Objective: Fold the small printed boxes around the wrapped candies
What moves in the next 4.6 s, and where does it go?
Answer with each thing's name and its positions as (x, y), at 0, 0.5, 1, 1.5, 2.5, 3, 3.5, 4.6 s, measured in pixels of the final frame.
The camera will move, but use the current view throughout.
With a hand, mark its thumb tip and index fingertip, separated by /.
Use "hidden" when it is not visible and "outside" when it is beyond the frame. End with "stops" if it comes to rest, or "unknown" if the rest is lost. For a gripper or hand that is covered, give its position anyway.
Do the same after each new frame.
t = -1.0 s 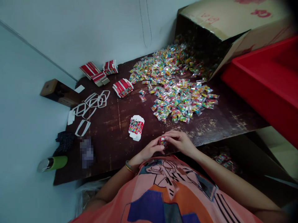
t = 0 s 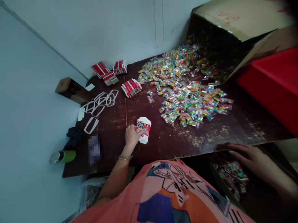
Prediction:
small red printed candy box: (143, 129) (153, 135) (165, 147) (172, 147) (168, 160) (159, 156) (175, 141) (178, 143)
wrapped candy: hidden hidden hidden hidden hidden (196, 122) (178, 137) hidden
left hand: (142, 130)/(137, 128) (146, 133)/(147, 135) (168, 150)/(168, 145) (174, 145)/(171, 143) (166, 154)/(167, 142) (155, 159)/(162, 153) (177, 147)/(176, 138) (175, 141)/(178, 142)
right hand: (229, 151)/(226, 147) (159, 137)/(156, 126) (167, 144)/(166, 143) (176, 145)/(175, 140) (166, 151)/(162, 151) (189, 126)/(190, 121) (182, 137)/(184, 133) (178, 142)/(176, 139)

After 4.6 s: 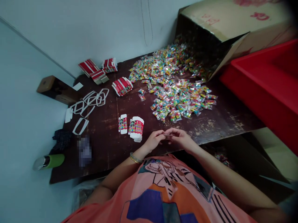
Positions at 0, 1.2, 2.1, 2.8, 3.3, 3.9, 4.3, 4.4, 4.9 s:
small red printed candy box: (123, 124) (123, 126) (162, 142) (169, 143) (170, 156) (169, 158) (166, 156) (160, 155) (163, 132)
left hand: (165, 137)/(168, 137) (125, 128)/(119, 127) (167, 146)/(166, 144) (169, 143)/(165, 134) (169, 149)/(168, 138) (167, 152)/(171, 140) (165, 152)/(165, 130) (158, 154)/(164, 136) (166, 138)/(167, 130)
right hand: (168, 137)/(166, 135) (207, 143)/(205, 138) (165, 138)/(164, 138) (175, 138)/(177, 140) (174, 149)/(171, 146) (170, 149)/(166, 150) (170, 142)/(164, 138) (171, 129)/(167, 123) (172, 123)/(172, 123)

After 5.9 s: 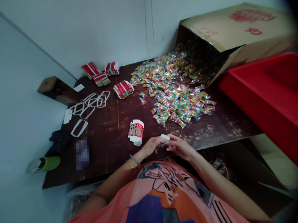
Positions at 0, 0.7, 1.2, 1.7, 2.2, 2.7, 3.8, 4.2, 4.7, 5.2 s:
small red printed candy box: (136, 130) (136, 130) (134, 130) (156, 146) (166, 149) (165, 151) (158, 159) (155, 159) (146, 136) (157, 144)
wrapped candy: hidden hidden hidden hidden hidden hidden hidden hidden (164, 132) (158, 137)
left hand: (162, 139)/(166, 143) (166, 141)/(169, 138) (135, 130)/(134, 129) (162, 154)/(162, 146) (174, 150)/(171, 153) (171, 152)/(167, 156) (158, 152)/(160, 143) (157, 158)/(158, 140) (149, 140)/(147, 138) (162, 152)/(163, 141)
right hand: (166, 143)/(165, 141) (166, 139)/(161, 135) (195, 141)/(192, 139) (157, 149)/(157, 147) (168, 143)/(167, 146) (168, 147)/(169, 149) (158, 150)/(157, 154) (158, 145)/(153, 143) (165, 132)/(163, 130) (162, 137)/(163, 138)

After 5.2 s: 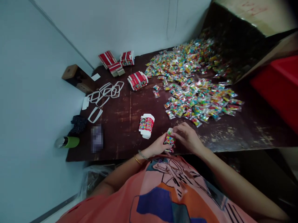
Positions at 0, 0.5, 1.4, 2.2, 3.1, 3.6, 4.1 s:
small red printed candy box: (147, 125) (147, 125) (147, 125) (148, 125) (169, 136) (176, 141) (180, 151)
left hand: (174, 148)/(175, 137) (177, 142)/(179, 137) (176, 145)/(179, 141) (143, 119)/(144, 117) (176, 142)/(176, 138) (183, 148)/(177, 147) (178, 151)/(179, 144)
right hand: (175, 133)/(176, 134) (177, 135)/(174, 136) (177, 141)/(172, 136) (188, 141)/(183, 136) (173, 140)/(171, 137) (180, 141)/(177, 139) (188, 144)/(185, 145)

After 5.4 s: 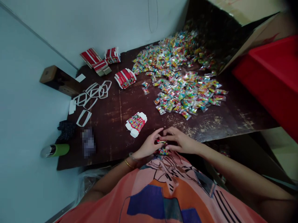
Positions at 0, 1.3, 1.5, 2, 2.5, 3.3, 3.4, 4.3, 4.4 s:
small red printed candy box: (162, 147) (163, 131) (165, 133) (166, 134) (163, 133) hidden hidden hidden hidden
small red printed candy box: (136, 123) (136, 123) (136, 123) (136, 123) (136, 123) (137, 123) (137, 124) (167, 140) (170, 139)
left hand: (164, 145)/(163, 129) (165, 140)/(166, 130) (169, 139)/(170, 133) (164, 129)/(170, 131) (163, 132)/(168, 132) (136, 122)/(131, 118) (132, 122)/(128, 121) (169, 148)/(171, 143) (171, 144)/(171, 140)
right hand: (167, 147)/(161, 140) (171, 125)/(169, 125) (170, 130)/(167, 131) (172, 133)/(169, 129) (168, 135)/(161, 129) (214, 137)/(213, 136) (218, 139)/(217, 138) (167, 140)/(166, 142) (168, 139)/(167, 139)

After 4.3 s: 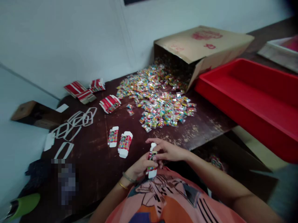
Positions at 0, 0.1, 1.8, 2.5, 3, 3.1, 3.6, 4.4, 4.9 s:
small red printed candy box: (152, 160) (155, 158) (151, 174) (142, 159) (156, 153) (156, 153) (153, 153) (154, 152) (151, 161)
wrapped candy: hidden hidden hidden (169, 139) (163, 145) (160, 144) hidden hidden hidden
left hand: (157, 168)/(159, 163) (159, 164)/(159, 160) (151, 170)/(149, 152) (144, 166)/(147, 159) (161, 161)/(161, 149) (161, 162)/(161, 150) (161, 159)/(160, 152) (155, 151)/(161, 150) (154, 154)/(159, 152)
right hand: (154, 161)/(154, 163) (155, 159)/(154, 159) (150, 165)/(147, 165) (168, 151)/(167, 141) (165, 149)/(164, 147) (161, 144)/(161, 143) (157, 152)/(153, 152) (159, 148)/(154, 148) (155, 156)/(152, 154)

